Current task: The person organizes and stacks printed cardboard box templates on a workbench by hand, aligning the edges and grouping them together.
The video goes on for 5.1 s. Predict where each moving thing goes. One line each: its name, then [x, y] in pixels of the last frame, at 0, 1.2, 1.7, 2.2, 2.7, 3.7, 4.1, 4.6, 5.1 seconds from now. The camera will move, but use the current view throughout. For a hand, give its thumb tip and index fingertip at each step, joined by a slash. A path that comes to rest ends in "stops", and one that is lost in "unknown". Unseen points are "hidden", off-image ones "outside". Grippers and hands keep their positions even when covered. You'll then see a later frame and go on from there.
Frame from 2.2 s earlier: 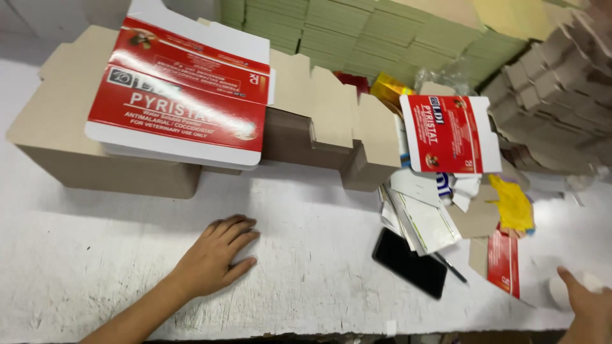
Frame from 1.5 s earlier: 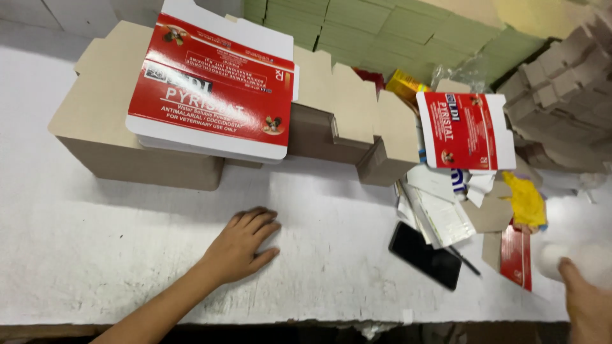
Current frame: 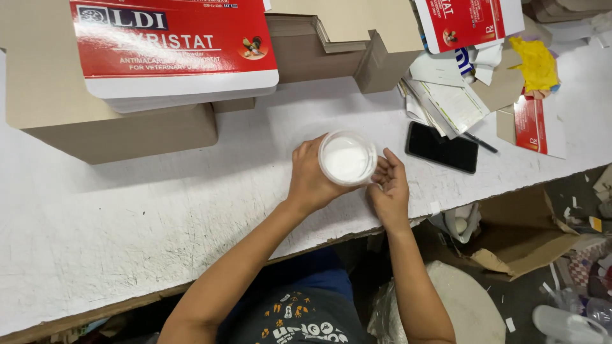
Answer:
clear plastic glue cup: [346, 160] [330, 167] [338, 170] [342, 174] [352, 181] [351, 180] [353, 181] [349, 179] [347, 179]
left hand: [364, 187]/[342, 138] [344, 196]/[315, 149] [327, 201]/[321, 150] [331, 167]/[328, 129] [356, 159]/[358, 153] [354, 157]/[356, 153] [355, 158]/[355, 155] [357, 171]/[359, 156] [357, 168]/[356, 157]
right hand: [370, 182]/[382, 150] [365, 187]/[362, 145] [334, 203]/[371, 142] [334, 199]/[363, 150] [334, 201]/[358, 152] [330, 203]/[354, 154] [328, 202]/[354, 154] [331, 203]/[352, 156] [330, 202]/[350, 158]

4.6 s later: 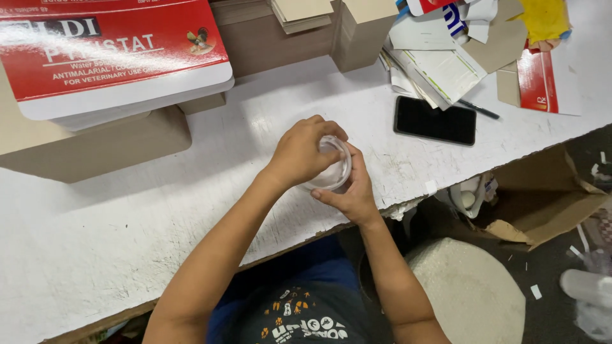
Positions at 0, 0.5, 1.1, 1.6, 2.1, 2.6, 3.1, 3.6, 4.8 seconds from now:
clear plastic glue cup: [332, 166] [330, 167] [329, 167] [333, 163] [338, 156] [338, 151] [334, 147] [335, 149] [342, 163]
left hand: [339, 157]/[341, 141] [339, 154]/[337, 142] [337, 157]/[338, 141] [328, 151]/[326, 147] [334, 160]/[329, 160] [335, 158]/[332, 163] [334, 154]/[329, 162] [331, 155]/[326, 159] [329, 155]/[330, 152]
right hand: [314, 194]/[334, 141] [311, 193]/[332, 143] [312, 194]/[332, 143] [310, 191]/[335, 140] [310, 177]/[338, 146] [311, 172]/[337, 144] [306, 173]/[334, 143] [309, 171]/[334, 143] [306, 182]/[338, 139]

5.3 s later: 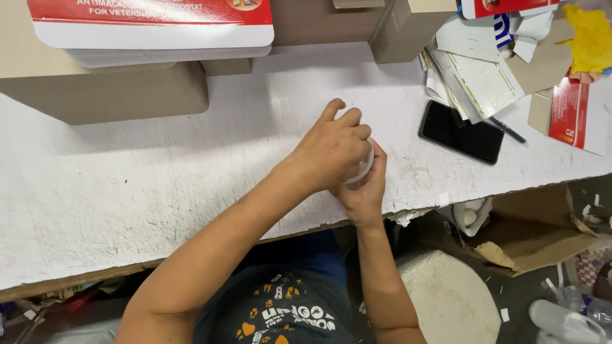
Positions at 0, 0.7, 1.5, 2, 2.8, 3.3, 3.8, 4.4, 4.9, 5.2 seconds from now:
left hand: [352, 160]/[350, 158] [349, 152]/[351, 153] [365, 153]/[364, 153] [360, 153]/[358, 148] [349, 160]/[353, 159] [368, 164]/[361, 162] [365, 162]/[364, 161] [350, 166]/[354, 157] [367, 161]/[366, 161] [353, 157]/[356, 158]
right hand: [325, 181]/[364, 138] [349, 193]/[356, 131] [348, 193]/[356, 138] [352, 194]/[359, 132] [352, 195]/[358, 133] [350, 196]/[354, 136] [350, 195]/[352, 133] [352, 196]/[355, 135] [353, 197]/[354, 143] [353, 196]/[356, 134]

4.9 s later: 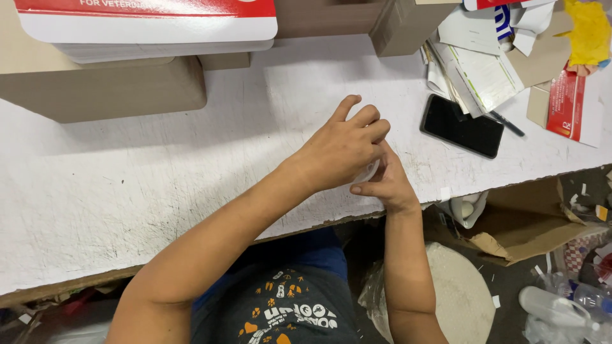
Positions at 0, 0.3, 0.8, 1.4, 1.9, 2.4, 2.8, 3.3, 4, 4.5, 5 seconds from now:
clear plastic glue cup: [367, 170] [365, 164] [351, 157] [382, 151] [417, 146] stops
small white bit of dried glue: hidden hidden hidden [297, 134] [312, 165] [373, 230] [390, 242] hidden hidden hidden hidden
left hand: [369, 157]/[367, 157] [355, 153]/[358, 153] [350, 133]/[351, 127] [298, 140]/[307, 137] [314, 176]/[309, 168] [373, 234]/[380, 225] [394, 250]/[415, 227] [347, 219]/[353, 215] [303, 196]/[307, 201] [257, 201]/[261, 216] [341, 288]/[350, 242]
right hand: [354, 193]/[355, 139] [354, 192]/[357, 130] [355, 190]/[358, 129] [376, 176]/[401, 130] [428, 183]/[469, 160] [387, 240]/[378, 233] [392, 247]/[390, 238] [404, 219]/[410, 213] [401, 216]/[402, 215] [331, 209]/[321, 221] [371, 195]/[374, 146]

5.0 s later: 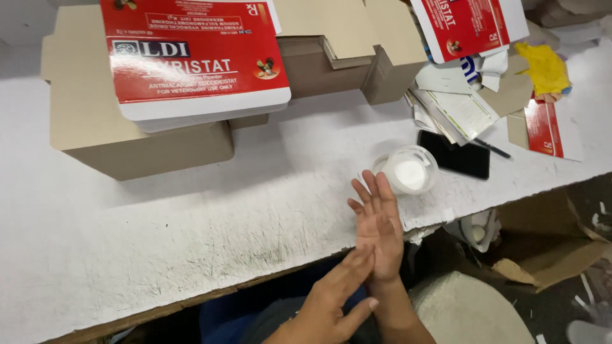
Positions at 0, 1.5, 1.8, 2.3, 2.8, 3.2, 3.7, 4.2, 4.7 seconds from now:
black smartphone: [455, 155] [455, 155] [450, 155] [463, 162] [505, 136] [474, 106] stops
red Pyristat box template: [196, 43] [196, 43] [196, 43] [196, 43] [196, 43] [196, 43] [196, 43] [196, 43] [230, 157]
left hand: [372, 303]/[373, 258] [192, 258]/[206, 265] [221, 237]/[234, 241] [223, 233]/[234, 235] [229, 235]/[237, 235] [236, 237]/[233, 234] [234, 236]/[241, 240] [221, 152]/[185, 128] [218, 247]/[234, 209]
right hand: [384, 213]/[379, 172] [423, 212]/[410, 216] [452, 165]/[471, 148] [456, 196]/[483, 151] [520, 135]/[514, 136] [496, 121]/[510, 111] [375, 165]/[380, 142] [404, 158]/[403, 151] [438, 158]/[435, 151]

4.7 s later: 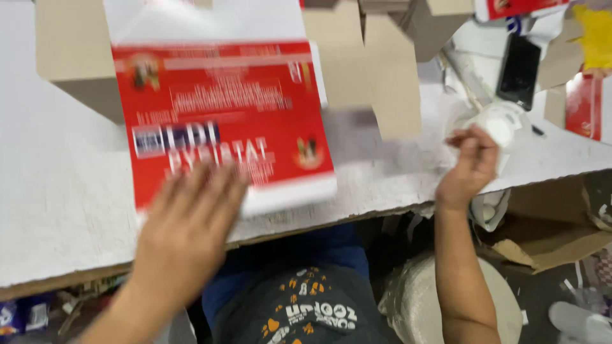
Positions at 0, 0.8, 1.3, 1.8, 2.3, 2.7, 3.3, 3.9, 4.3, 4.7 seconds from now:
red Pyristat box template: [239, 110] [276, 206] [280, 198] [278, 198] [280, 193] [279, 194] [277, 192] [272, 202] stops
left hand: [220, 208]/[240, 169] [248, 246]/[214, 200] [252, 242]/[219, 196] [246, 241]/[215, 195] [196, 182]/[190, 177] [196, 206]/[194, 180] [285, 295]/[288, 215] [279, 279]/[290, 224] [283, 283]/[292, 223] [290, 280]/[292, 224]
right hand: [473, 138]/[470, 129] [339, 176]/[344, 144] [334, 175]/[330, 150] [328, 182]/[329, 152] [329, 178]/[333, 144] [329, 179]/[334, 145] [327, 181]/[329, 146] [482, 146]/[534, 113] [475, 151]/[499, 137] [478, 154]/[508, 130]

